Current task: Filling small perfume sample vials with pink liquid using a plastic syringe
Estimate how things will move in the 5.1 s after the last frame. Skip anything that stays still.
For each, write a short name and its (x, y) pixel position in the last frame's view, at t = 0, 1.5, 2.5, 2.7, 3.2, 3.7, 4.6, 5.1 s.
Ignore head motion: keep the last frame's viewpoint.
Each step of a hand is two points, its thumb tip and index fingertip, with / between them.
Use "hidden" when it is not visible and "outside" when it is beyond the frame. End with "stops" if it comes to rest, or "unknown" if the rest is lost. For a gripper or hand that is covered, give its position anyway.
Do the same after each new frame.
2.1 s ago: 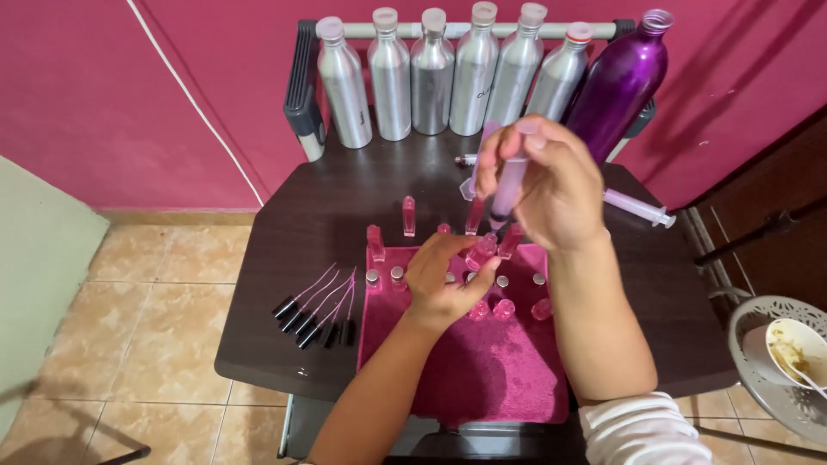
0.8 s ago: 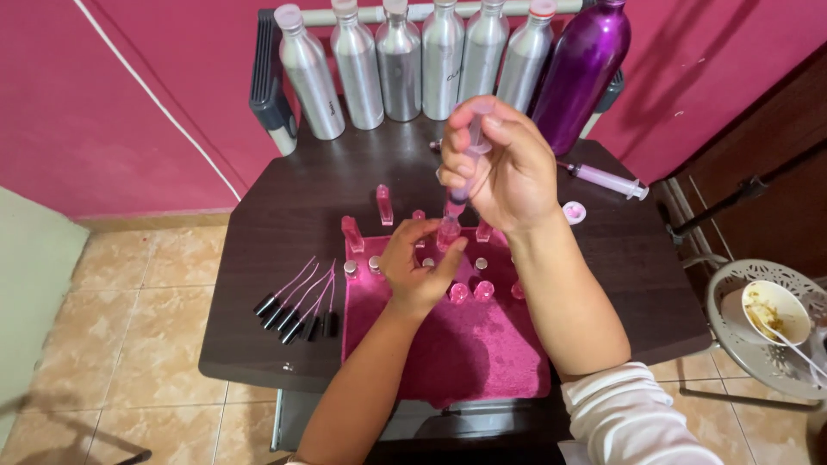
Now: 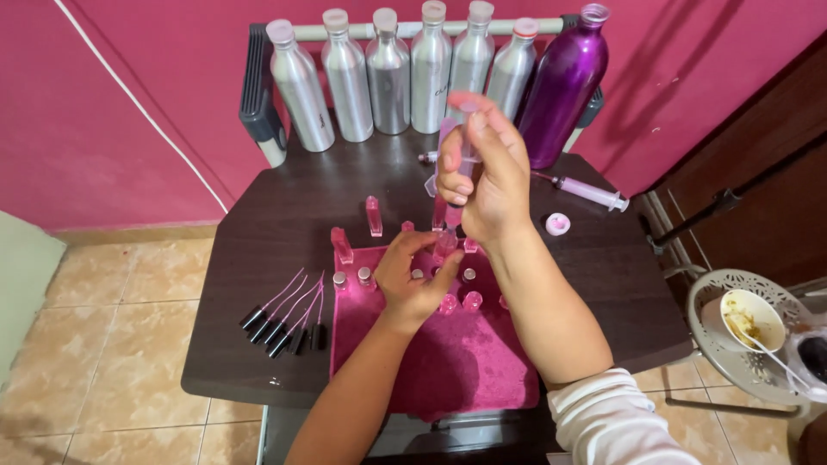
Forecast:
clear plastic syringe with needle: (461, 168) (471, 174) (480, 169) (480, 170) (480, 170) (481, 173) (464, 169) (469, 165)
small glass perfume vial: (445, 245) (448, 247) (451, 247) (451, 248) (449, 250) (449, 252) (435, 255) (428, 258)
left hand: (464, 250)/(437, 237) (469, 251)/(443, 238) (468, 252)/(444, 240) (468, 254)/(444, 241) (465, 257)/(442, 244) (465, 259)/(442, 245) (444, 266)/(432, 240) (439, 269)/(419, 249)
right hand: (476, 116)/(453, 101) (489, 136)/(458, 149) (501, 113)/(463, 104) (501, 115)/(462, 106) (501, 117)/(460, 109) (506, 120)/(464, 109) (466, 140)/(442, 101) (468, 153)/(445, 137)

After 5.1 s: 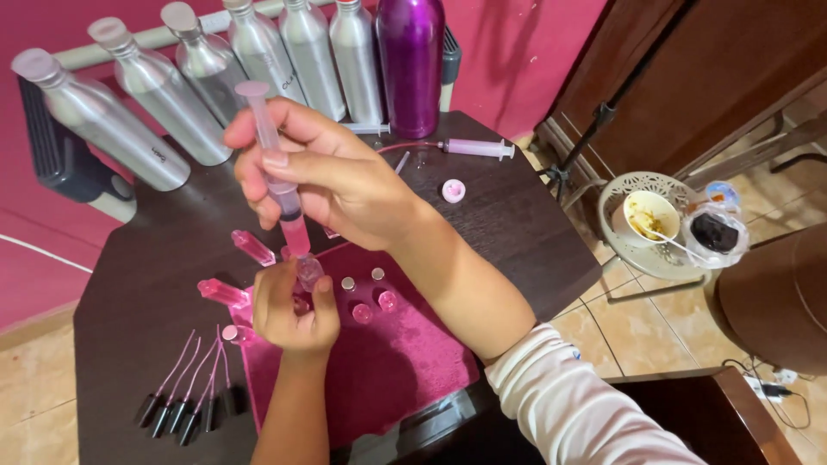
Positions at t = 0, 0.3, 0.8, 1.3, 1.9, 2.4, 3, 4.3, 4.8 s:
clear plastic syringe with needle: (277, 172) (270, 177) (323, 175) (327, 176) (332, 172) (318, 173) (326, 173) (342, 179) (343, 180)
small glass perfume vial: (309, 273) (308, 274) (322, 270) (336, 272) (342, 267) (328, 267) (336, 267) stops
left hand: (323, 281)/(297, 265) (322, 285)/(303, 263) (342, 273)/(314, 255) (352, 264)/(328, 253) (357, 263)/(333, 250) (347, 265)/(325, 249) (352, 263)/(329, 249) stops
right hand: (266, 160)/(234, 148) (257, 162)/(221, 154) (365, 74)/(340, 201) (365, 77)/(359, 197) (342, 92)/(367, 177) (341, 89)/(335, 183) (325, 99)/(358, 171) (339, 101)/(370, 163) (340, 107)/(370, 166)

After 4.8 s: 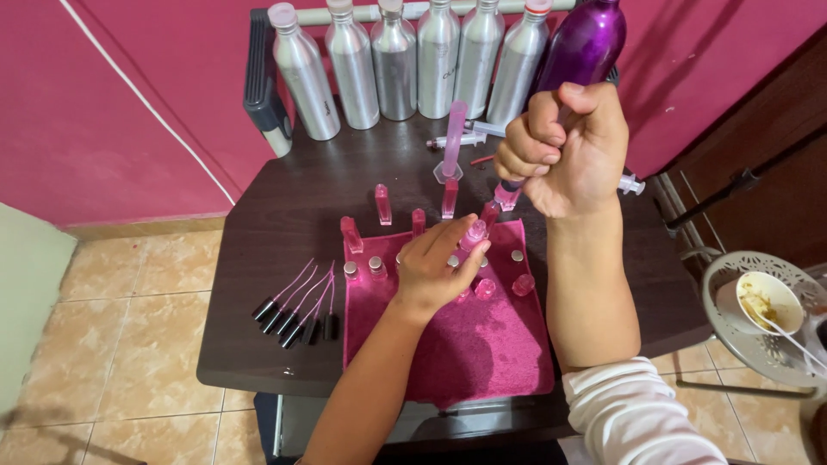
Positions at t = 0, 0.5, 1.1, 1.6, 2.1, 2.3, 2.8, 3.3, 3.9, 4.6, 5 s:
clear plastic syringe with needle: (536, 152) (522, 156) (495, 155) (527, 148) (520, 154) (505, 153) (481, 147) (470, 157) (471, 151) (466, 157) (465, 159)
small glass perfume vial: (472, 236) (473, 236) (470, 235) (471, 236) (473, 235) (467, 234) (459, 231) stops
left hand: (486, 238)/(471, 220) (488, 244)/(476, 225) (486, 241)/(471, 223) (486, 241)/(473, 223) (485, 241)/(475, 223) (483, 238)/(470, 219) (476, 233)/(461, 216) (472, 229)/(457, 210) (468, 227)/(453, 206) (471, 230)/(454, 212) (473, 230)/(455, 215)
right hand: (566, 89)/(563, 147) (555, 104)/(543, 150) (504, 97)/(481, 144) (564, 88)/(537, 129) (546, 95)/(535, 138) (547, 97)/(506, 124) (495, 97)/(459, 97) (482, 97)/(456, 104) (495, 96)/(465, 99) (476, 112)/(455, 111) (475, 119)/(447, 122)

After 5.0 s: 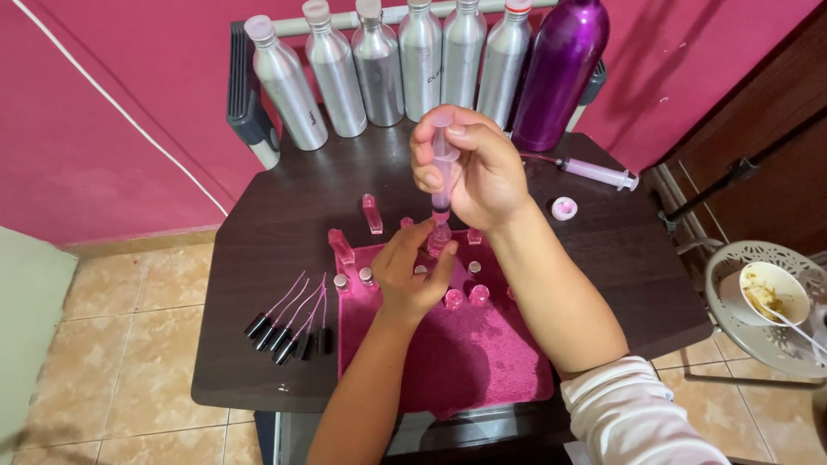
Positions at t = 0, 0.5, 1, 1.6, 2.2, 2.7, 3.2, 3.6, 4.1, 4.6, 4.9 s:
clear plastic syringe with needle: (442, 171) (448, 164) (456, 164) (464, 150) (468, 150) (465, 150) (468, 147) (473, 147) (518, 143) (540, 143) (543, 145)
left hand: (457, 240)/(438, 226) (455, 239)/(440, 225) (462, 242)/(443, 223) (402, 230)/(448, 217) (379, 233)/(450, 218) (381, 233)/(450, 224) (383, 233)/(455, 221) (382, 233)/(455, 224) (400, 241)/(469, 237) stops
right hand: (449, 130)/(421, 134) (452, 114)/(419, 108) (465, 105)/(430, 96) (482, 88)/(445, 78) (492, 86)/(454, 74) (491, 93)/(475, 115) (494, 87)/(454, 80) (501, 86)/(459, 79) (597, 67)/(514, 75) (616, 68)/(564, 49) (620, 69)/(581, 46)

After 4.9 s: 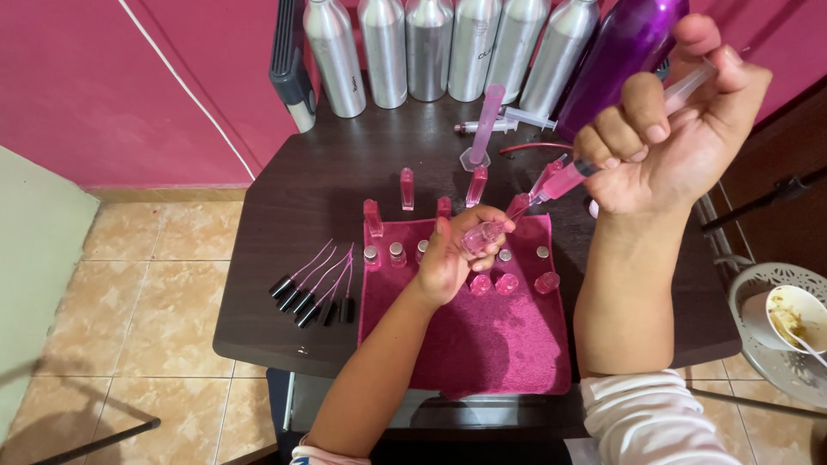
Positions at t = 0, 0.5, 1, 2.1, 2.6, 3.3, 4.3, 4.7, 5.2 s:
clear plastic syringe with needle: (620, 136) (625, 140) (611, 135) (598, 129) (602, 133) (604, 135) (652, 150) (603, 364) (568, 335)
small glass perfume vial: (481, 236) (482, 236) (481, 234) (496, 222) (496, 220) (495, 223) (495, 223) (456, 306) (434, 326)
left hand: (441, 219)/(503, 225) (439, 219)/(507, 231) (440, 219)/(503, 227) (510, 224)/(496, 207) (510, 226)/(495, 206) (509, 228)/(494, 208) (510, 230)/(492, 211) (474, 311)/(461, 287) (449, 334)/(437, 311)
right hand: (725, 60)/(693, 28) (726, 62)/(704, 39) (707, 61)/(653, 41) (656, 57)/(614, 130) (669, 61)/(628, 128) (672, 68)/(635, 130) (794, 106)/(695, 137) (576, 378)/(564, 368) (620, 209)/(623, 184)

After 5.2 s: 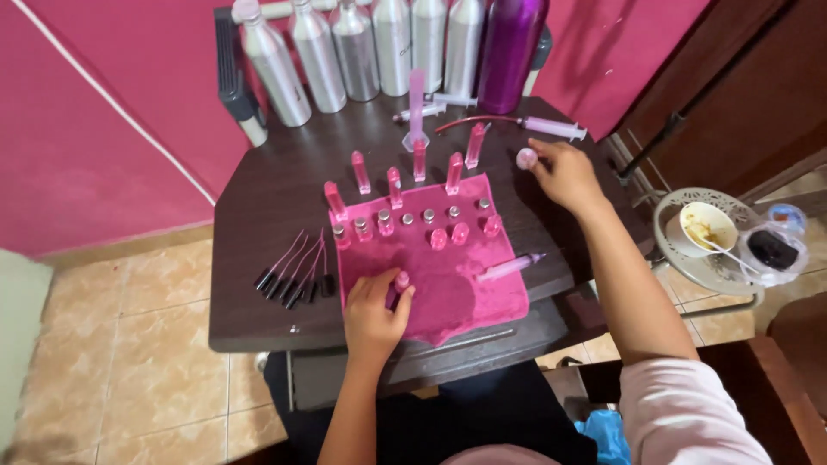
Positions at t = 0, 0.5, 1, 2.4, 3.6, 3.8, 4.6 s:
small glass perfume vial: (398, 285) (400, 287) (401, 290) (400, 290) (403, 283) (403, 291) (396, 314)
tiny white vial stopper: hidden hidden hidden hidden (398, 277) (409, 281) (406, 310)
left hand: (412, 290)/(398, 272) (413, 287)/(401, 272) (415, 291)/(401, 276) (414, 292)/(399, 276) (408, 298)/(400, 282) (406, 301)/(399, 292) (403, 307)/(394, 317)
right hand: (532, 161)/(529, 141) (524, 168)/(525, 159) (528, 172)/(529, 162) (521, 174)/(525, 166) (402, 294)/(396, 275) (364, 266)/(349, 242) (353, 267)/(357, 267)

